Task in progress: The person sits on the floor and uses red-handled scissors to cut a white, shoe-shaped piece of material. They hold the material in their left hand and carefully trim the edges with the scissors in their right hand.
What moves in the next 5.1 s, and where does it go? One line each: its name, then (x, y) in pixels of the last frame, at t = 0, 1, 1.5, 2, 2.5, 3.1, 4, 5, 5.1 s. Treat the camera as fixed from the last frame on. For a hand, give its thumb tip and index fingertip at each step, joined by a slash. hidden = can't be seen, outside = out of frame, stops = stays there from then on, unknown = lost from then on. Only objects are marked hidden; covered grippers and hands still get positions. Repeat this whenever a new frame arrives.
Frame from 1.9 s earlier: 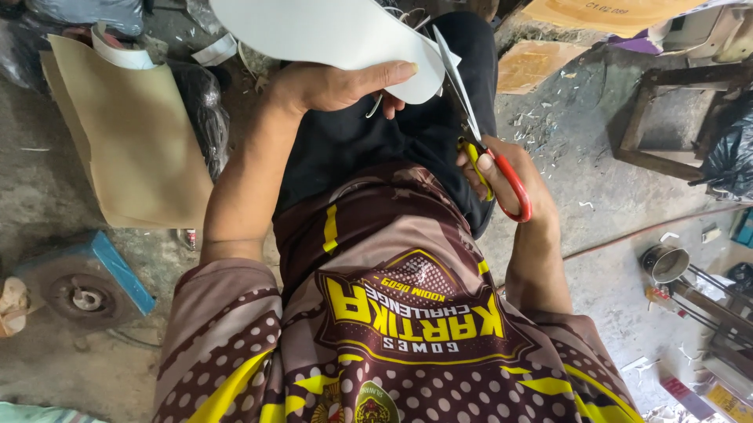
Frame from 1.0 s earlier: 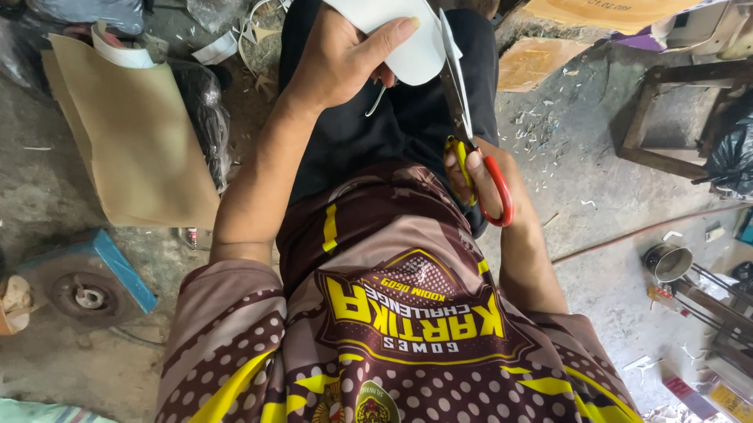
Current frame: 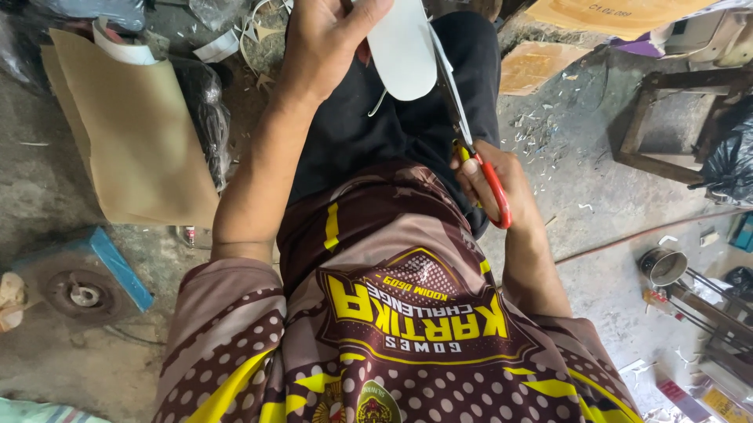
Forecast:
white insole-shaped piece with tan backing: (393, 16) (412, 30) (418, 35) (420, 44) (424, 49) (433, 64) (436, 68) (433, 76) (434, 76)
left hand: outside/(374, 12) (414, 21)/(406, 42) (423, 32)/(408, 56) (408, 15)/(402, 32) (412, 21)/(406, 38) (426, 43)/(410, 68) (433, 61)/(422, 80) (429, 37)/(412, 65) (429, 38)/(418, 62)
right hand: (465, 161)/(455, 171) (459, 158)/(449, 168) (456, 156)/(450, 167) (462, 159)/(450, 164) (463, 155)/(448, 165) (464, 154)/(460, 174) (467, 147)/(472, 169) (471, 152)/(462, 173) (470, 152)/(464, 175)

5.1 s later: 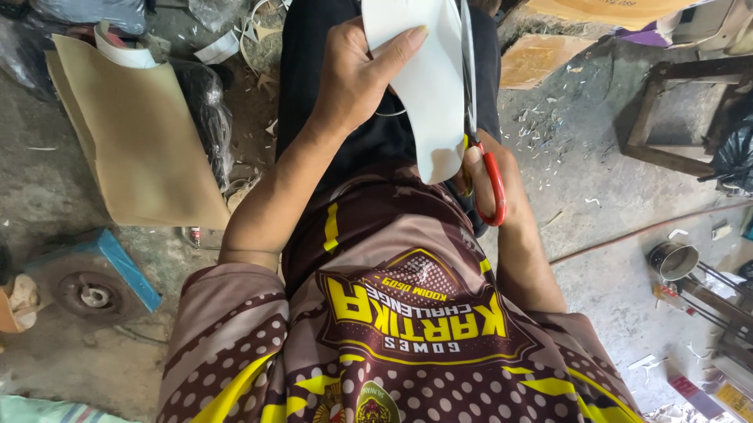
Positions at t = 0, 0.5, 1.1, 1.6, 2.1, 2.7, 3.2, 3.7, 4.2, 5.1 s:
red and yellow handled scissors: (472, 129) (472, 128) (474, 124) (470, 124) (473, 123) (474, 124) (475, 126) (478, 126) (478, 130) (477, 103)
white insole-shaped piece with tan backing: (428, 75) (422, 78) (423, 89) (421, 71) (426, 81) (422, 89) (413, 102) (409, 107) (396, 119) (388, 50)
left hand: (422, 37)/(412, 61) (418, 35)/(408, 56) (426, 48)/(423, 61) (419, 17)/(424, 12) (433, 33)/(428, 51) (438, 43)/(404, 65) (436, 56)/(395, 79) (438, 62)/(412, 81) (437, 81)/(393, 86) (443, 65)/(441, 42)
right hand: (467, 151)/(462, 174) (466, 150)/(467, 173) (471, 149)/(456, 156) (467, 148)/(450, 154) (472, 147)/(451, 155) (471, 147)/(452, 155) (475, 151)/(454, 155) (475, 148)/(458, 156) (478, 153)/(459, 160) (481, 123)/(444, 130)

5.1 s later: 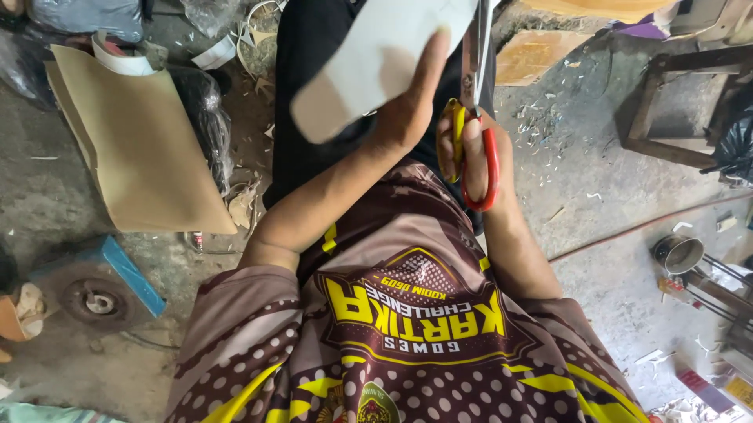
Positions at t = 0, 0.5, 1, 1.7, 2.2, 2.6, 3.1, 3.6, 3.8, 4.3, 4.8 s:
red and yellow handled scissors: (472, 100) (479, 96) (480, 98) (481, 104) (484, 109) (485, 111) (482, 113) (479, 115) (479, 115) (503, 81) (470, 99)
white insole-shaped piece with tan backing: (382, 49) (376, 65) (371, 62) (361, 56) (352, 50) (343, 44) (330, 35) (321, 31) (318, 30) (327, 30) (333, 15)
left hand: (438, 63)/(435, 41) (430, 63)/(441, 41) (427, 61)/(436, 41) (443, 69)/(441, 43) (437, 68)/(438, 53) (439, 72)/(431, 46) (426, 63)/(415, 44) (403, 61)/(403, 44) (396, 62)/(398, 48) (397, 74)/(411, 73) (403, 52)/(408, 69)
right hand: (476, 120)/(440, 128) (480, 119)/(441, 116) (481, 118)/(442, 122) (480, 123)/(449, 136) (486, 130)/(455, 136) (485, 132)/(457, 138) (480, 134)/(458, 141) (477, 138)/(459, 145) (476, 137)/(461, 150) (483, 108)/(466, 101) (472, 135)/(441, 127)

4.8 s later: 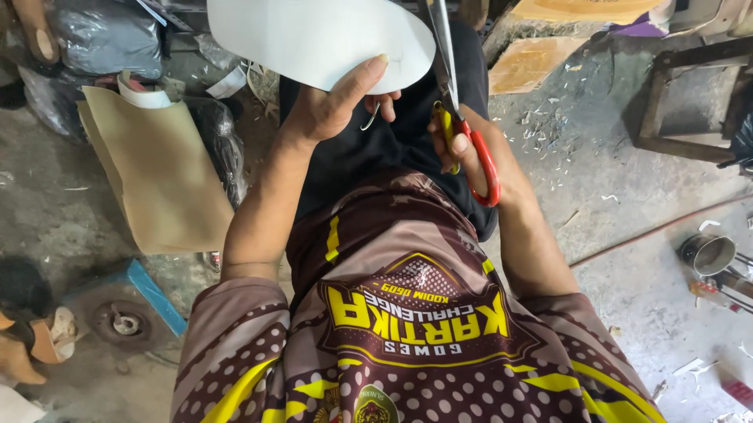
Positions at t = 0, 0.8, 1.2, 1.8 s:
red and yellow handled scissors: (453, 106) (449, 108) (477, 95) (498, 87)
white insole-shaped piece with tan backing: (320, 40) (310, 39) (337, 121) (413, 114)
left hand: (386, 68)/(394, 83) (376, 61)/(391, 79) (389, 78)/(409, 66) (378, 62)/(371, 26)
right hand: (455, 139)/(431, 135) (447, 132)/(437, 139) (469, 121)/(439, 118) (439, 116)/(450, 110)

